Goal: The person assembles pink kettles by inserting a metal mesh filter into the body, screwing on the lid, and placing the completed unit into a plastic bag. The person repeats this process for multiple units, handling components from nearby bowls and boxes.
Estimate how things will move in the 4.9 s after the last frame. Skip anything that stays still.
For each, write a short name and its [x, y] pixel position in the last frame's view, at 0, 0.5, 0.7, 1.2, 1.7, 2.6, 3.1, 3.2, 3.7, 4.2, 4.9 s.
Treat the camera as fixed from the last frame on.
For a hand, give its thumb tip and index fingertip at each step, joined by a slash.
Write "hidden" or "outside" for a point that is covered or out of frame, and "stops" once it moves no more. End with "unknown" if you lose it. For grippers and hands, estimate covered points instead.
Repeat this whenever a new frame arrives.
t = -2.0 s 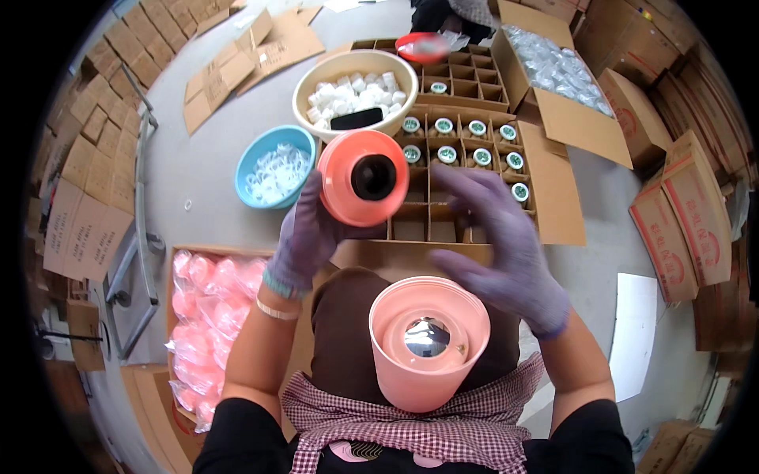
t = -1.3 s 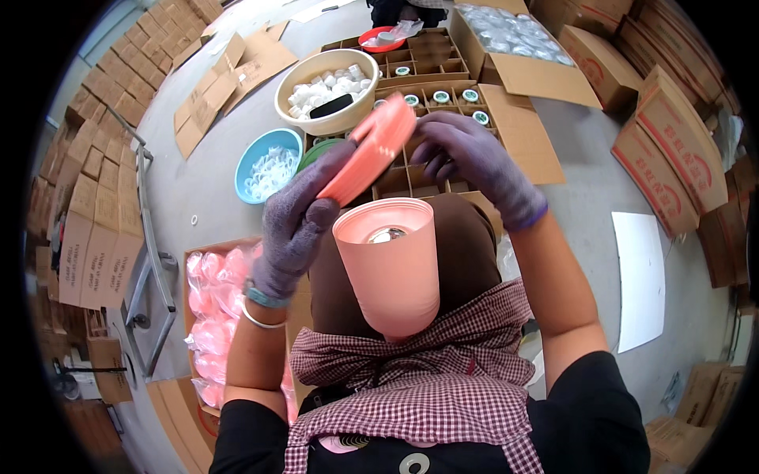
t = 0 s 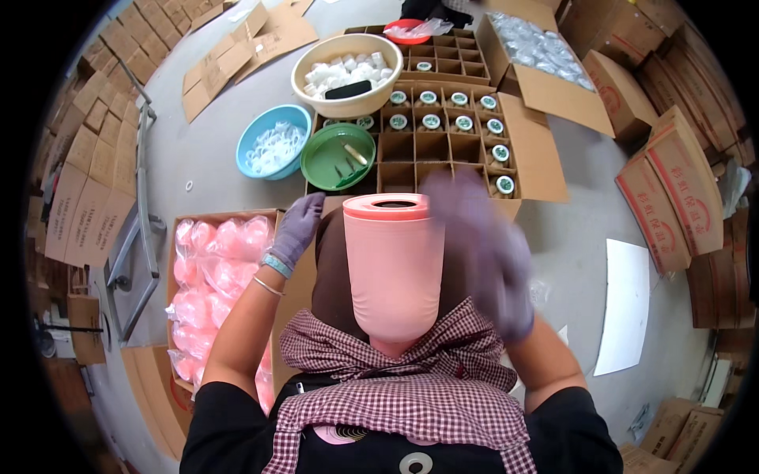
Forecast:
pink kettle body: [394, 273] [380, 393] [422, 312] [363, 355] [341, 372] [364, 279] [359, 223] [357, 218] [407, 264] [442, 303] [392, 251]
pink base cap with black center: [390, 206] [372, 432] [460, 260] [383, 323] [362, 372] [378, 244] [360, 205] [356, 202] [413, 243] [454, 281] [408, 220]
green-handled pronged tool: [346, 177] [346, 177] [346, 177] [346, 177] [346, 177] [346, 177] [350, 177] [341, 176] [463, 186] [483, 233] [378, 157]
left hand: [320, 204]/[321, 200] [421, 289]/[430, 280] [439, 364]/[403, 279] [382, 338]/[393, 275] [361, 349]/[387, 286] [377, 303]/[367, 220] [373, 291]/[347, 210] [370, 287]/[343, 206] [431, 327]/[397, 242] [446, 353]/[432, 280] [384, 290]/[381, 219]
right hand: [448, 237]/[431, 198] [415, 424]/[336, 406] [427, 269]/[423, 207] [388, 334]/[356, 257] [430, 414]/[338, 319] [426, 189]/[412, 194] [347, 174]/[347, 175] [345, 173]/[347, 173] [434, 164]/[470, 206] [467, 263]/[479, 256] [372, 152]/[382, 155]

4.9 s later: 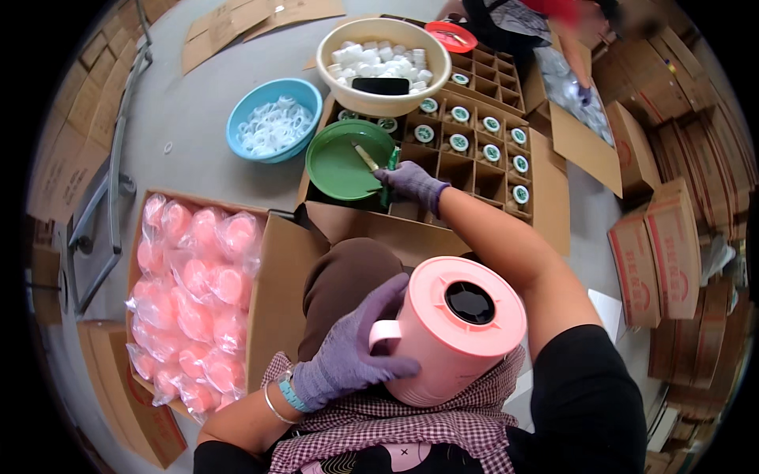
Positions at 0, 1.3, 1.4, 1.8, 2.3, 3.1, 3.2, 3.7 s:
pink kettle body: [445, 338] [403, 386] [396, 361] [393, 352] [422, 349] [443, 420] [444, 412] [410, 348]
pink base cap with black center: [467, 305] [424, 358] [401, 322] [398, 336] [436, 338] [467, 420] [475, 409] [416, 296]
green-handled pronged tool: [389, 175] [273, 194] [273, 194] [307, 168] [482, 187] [534, 460] [521, 466] [486, 204]
left hand: [427, 374]/[413, 277] [405, 416]/[375, 324] [399, 407]/[365, 314] [369, 402]/[352, 309] [390, 398]/[387, 308] [423, 417]/[483, 369] [430, 410]/[485, 359] [399, 398]/[364, 317]
right hand: [384, 169]/[392, 172] [421, 418]/[356, 342] [379, 347]/[337, 292] [327, 172]/[318, 171] [450, 182]/[453, 201] [527, 445]/[515, 441] [524, 439]/[518, 429] [470, 180]/[469, 202]

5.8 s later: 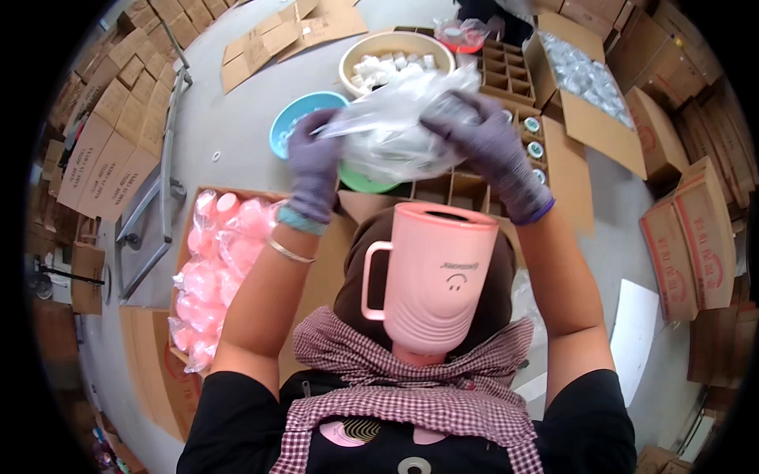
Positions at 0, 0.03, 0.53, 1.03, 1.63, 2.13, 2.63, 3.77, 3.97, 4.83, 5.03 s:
pink kettle body: [434, 282] [434, 282] [435, 300] [398, 317] [417, 309] [440, 316] [421, 303] [240, 252] [221, 270] hidden hidden
clear plastic bag: [397, 124] [381, 124] [327, 194] [346, 198] [333, 193] [499, 268] [425, 292] [236, 249] [218, 268] hidden hidden
pink kettle body: [228, 216] [228, 216] [228, 216] [228, 216] [228, 216] [228, 216] [228, 216] [228, 216] [228, 216] [225, 213] [217, 196]
pink cup lid: [226, 204] [226, 204] [226, 204] [226, 204] [226, 204] [226, 204] [226, 204] [226, 204] [226, 204] [212, 203] [193, 181]
left hand: [341, 119]/[337, 113] [324, 128]/[325, 119] [279, 170]/[281, 162] [326, 206]/[325, 199] [375, 250]/[365, 240] [383, 325]/[386, 314] [381, 315]/[366, 298] [243, 266]/[241, 268] [249, 280]/[248, 279] [220, 235]/[220, 231] [232, 207]/[233, 206]
right hand: [424, 114]/[433, 102] [413, 133]/[420, 103] [402, 273]/[417, 245] [438, 298]/[450, 272] [428, 231]/[426, 229] [487, 375]/[480, 366] [436, 409]/[433, 396] [417, 321]/[413, 317] [416, 314]/[413, 313] [412, 314]/[407, 309] [437, 285]/[428, 275]

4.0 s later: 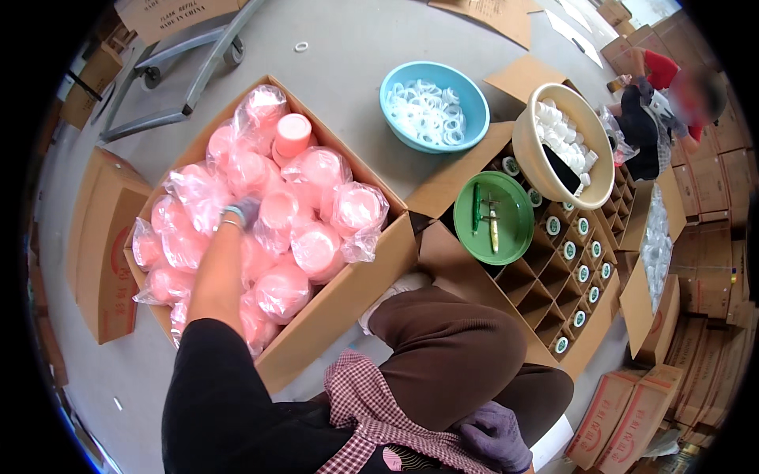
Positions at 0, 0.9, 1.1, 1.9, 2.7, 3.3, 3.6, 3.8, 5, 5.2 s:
pink kettle body: [287, 149] [299, 126] [314, 119] [563, 333] outside outside outside [609, 452] [594, 419] [591, 424]
pink cup lid: [293, 130] [291, 103] [293, 72] [523, 246] [519, 241] stops
pink base cap with black center: hidden hidden hidden hidden [459, 388] [519, 436] [554, 375] [575, 332] [520, 210] [520, 210]
silver glass flask liner: [561, 346] [561, 346] [561, 346] [561, 346] [561, 346] [561, 346] [561, 346] [561, 346] [574, 359] [613, 376]
left hand: [272, 205]/[270, 201] [274, 141]/[277, 134] [317, 134]/[317, 132] [436, 290]/[438, 253] [440, 369]/[451, 316] [416, 429]/[437, 301] [474, 358]/[490, 303] [516, 316]/[526, 276] [570, 360]/[587, 350] [598, 382]/[648, 356]
right hand: [463, 434]/[459, 428] [460, 431]/[455, 420] [497, 426]/[497, 414] [509, 234]/[547, 227] outside/[582, 446] outside outside/[582, 465] [551, 458]/[598, 413] [569, 464]/[574, 450] [570, 472]/[579, 453]

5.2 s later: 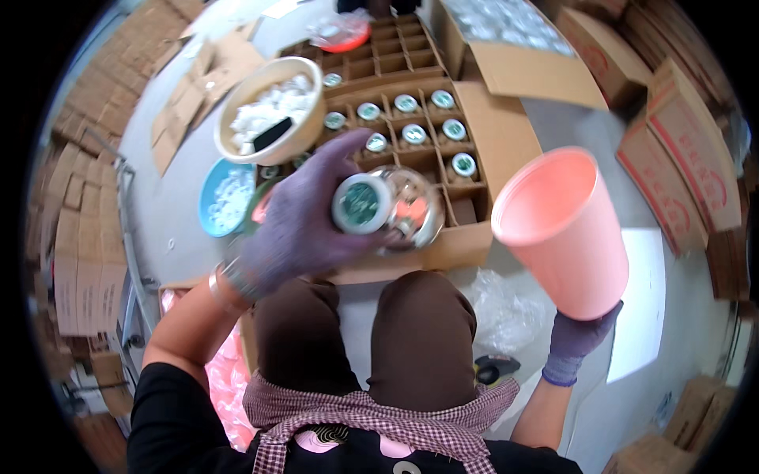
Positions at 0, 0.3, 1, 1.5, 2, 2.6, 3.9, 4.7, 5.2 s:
pink kettle body: [563, 235] [489, 293] [313, 392] [241, 432] [226, 395] [215, 332] [244, 318] [244, 325] [197, 331]
pink cup lid: [286, 218] [286, 218] [286, 218] [286, 218] [286, 218] [293, 220] hidden [273, 229] [187, 307]
silver glass flask liner: [391, 207] [238, 422] [240, 436] [242, 442] [236, 405] [201, 319] hidden hidden hidden
white stopper: hidden hidden hidden hidden hidden hidden [188, 285] [259, 297] hidden
left hand: [380, 236]/[366, 139] [275, 446]/[167, 343] [272, 421]/[246, 379] [247, 409]/[230, 368] [251, 405]/[220, 377] [201, 381]/[209, 358] [210, 353]/[217, 333] [211, 358]/[217, 349] [191, 369]/[200, 357]
right hand: [618, 304]/[606, 271] [633, 330]/[595, 268] [341, 433]/[348, 380] outside outside/[174, 446] [287, 227]/[300, 198] [193, 290]/[180, 269] [257, 233]/[266, 215] [216, 313]/[162, 292]

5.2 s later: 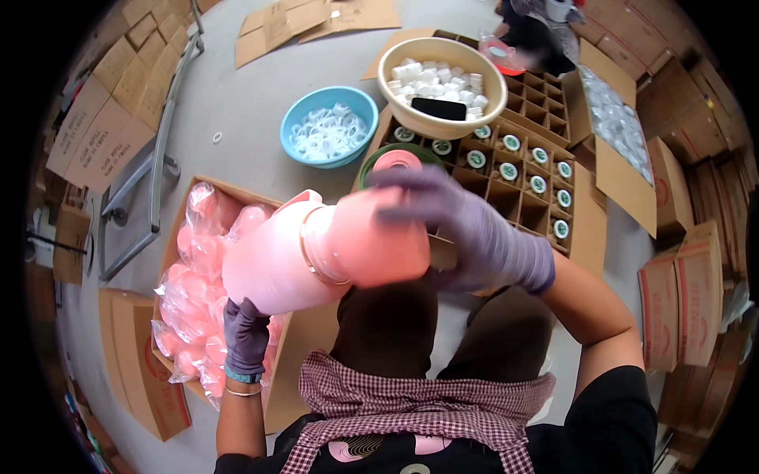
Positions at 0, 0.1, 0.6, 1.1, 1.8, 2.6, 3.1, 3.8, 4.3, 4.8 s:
pink kettle body: [288, 258] [296, 263] [321, 301] [361, 334] [476, 350] [469, 353] [469, 353] [488, 385] [497, 384] [476, 411]
pink cup lid: [382, 237] [392, 272] [478, 360] [494, 376] hidden hidden [465, 436] [465, 436] [465, 436] hidden
pink base cap with black center: [397, 165] [397, 165] [397, 165] [397, 165] [400, 170] [463, 195] [515, 284] [511, 329] [524, 320] [515, 375]
silver glass flask liner: hidden hidden hidden hidden [500, 347] [521, 353] [521, 353] hidden hidden hidden
left hand: [244, 300]/[256, 288] [247, 304]/[257, 292] [268, 417]/[247, 345] [283, 402]/[277, 352] [431, 187]/[412, 150] [493, 302]/[472, 197] [500, 347]/[504, 277] [526, 400]/[524, 336] [441, 231]/[446, 224] [471, 402]/[467, 353]
right hand: [412, 262]/[384, 203] [428, 294]/[385, 280] [507, 456]/[541, 353] [478, 418]/[534, 356] [504, 381]/[517, 335] [517, 260]/[549, 222] [587, 311]/[572, 257] [538, 308]/[499, 308] [569, 343]/[548, 315] [508, 405]/[506, 367]

